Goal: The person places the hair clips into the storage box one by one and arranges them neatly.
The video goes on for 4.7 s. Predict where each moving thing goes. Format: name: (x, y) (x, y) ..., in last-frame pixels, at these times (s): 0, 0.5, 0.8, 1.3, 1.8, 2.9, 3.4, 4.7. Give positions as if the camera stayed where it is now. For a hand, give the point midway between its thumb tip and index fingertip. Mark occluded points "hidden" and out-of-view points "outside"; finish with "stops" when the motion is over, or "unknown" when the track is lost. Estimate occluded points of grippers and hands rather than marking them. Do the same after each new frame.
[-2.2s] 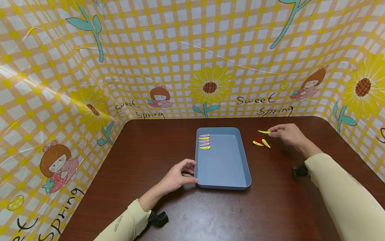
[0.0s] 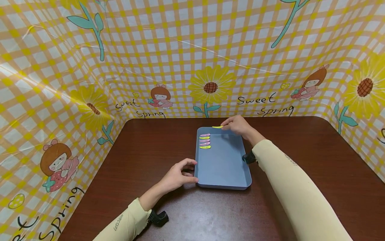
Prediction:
yellow hair clip: (217, 127) (215, 131) (215, 132) (215, 134) stops
right hand: (231, 127) (229, 131) (229, 133) (230, 134) (230, 135) (230, 136) (230, 133) (255, 127)

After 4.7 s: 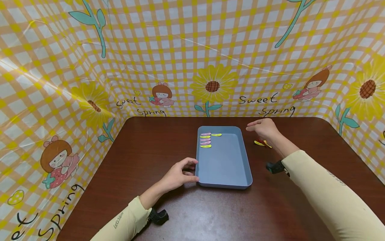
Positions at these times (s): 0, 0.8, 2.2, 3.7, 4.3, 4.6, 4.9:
right hand: (256, 127) (271, 133) (274, 138) (276, 139) (280, 143) stops

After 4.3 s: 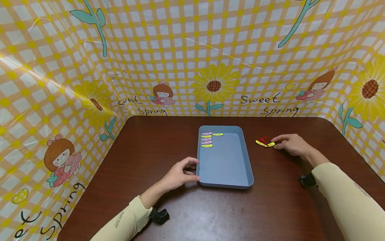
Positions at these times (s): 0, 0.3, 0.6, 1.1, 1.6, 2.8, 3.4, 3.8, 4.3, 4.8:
yellow hair clip: (271, 145) (271, 145) (271, 146) (272, 148) (275, 148) (275, 148) (268, 141) (261, 136) (250, 130) (239, 126)
right hand: (282, 144) (282, 145) (282, 145) (283, 147) (287, 148) (287, 148) (281, 141) (275, 136) (263, 130) (252, 126)

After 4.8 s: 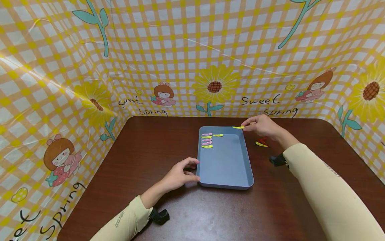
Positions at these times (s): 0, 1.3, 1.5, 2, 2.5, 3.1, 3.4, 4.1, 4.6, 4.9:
yellow hair clip: (239, 127) (220, 129) (218, 130) (217, 134) (217, 136) stops
right hand: (252, 127) (233, 129) (232, 131) (231, 135) (231, 136) (231, 137) (231, 137) (230, 137) (232, 131) (235, 128)

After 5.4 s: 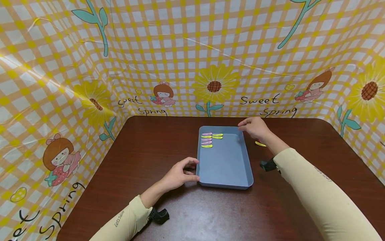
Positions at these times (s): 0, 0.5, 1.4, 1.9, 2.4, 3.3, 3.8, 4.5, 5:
right hand: (248, 127) (259, 131) (273, 137) (273, 139) (270, 140) (275, 142) stops

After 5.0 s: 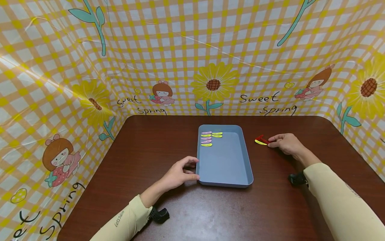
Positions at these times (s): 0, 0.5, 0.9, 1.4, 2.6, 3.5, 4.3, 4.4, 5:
red hair clip: (264, 140) (265, 140) (266, 141) (267, 140) (259, 131) (240, 124) (224, 126) (223, 126) (219, 130)
right hand: (277, 142) (277, 143) (277, 143) (278, 142) (271, 132) (253, 125) (238, 127) (237, 127) (232, 131)

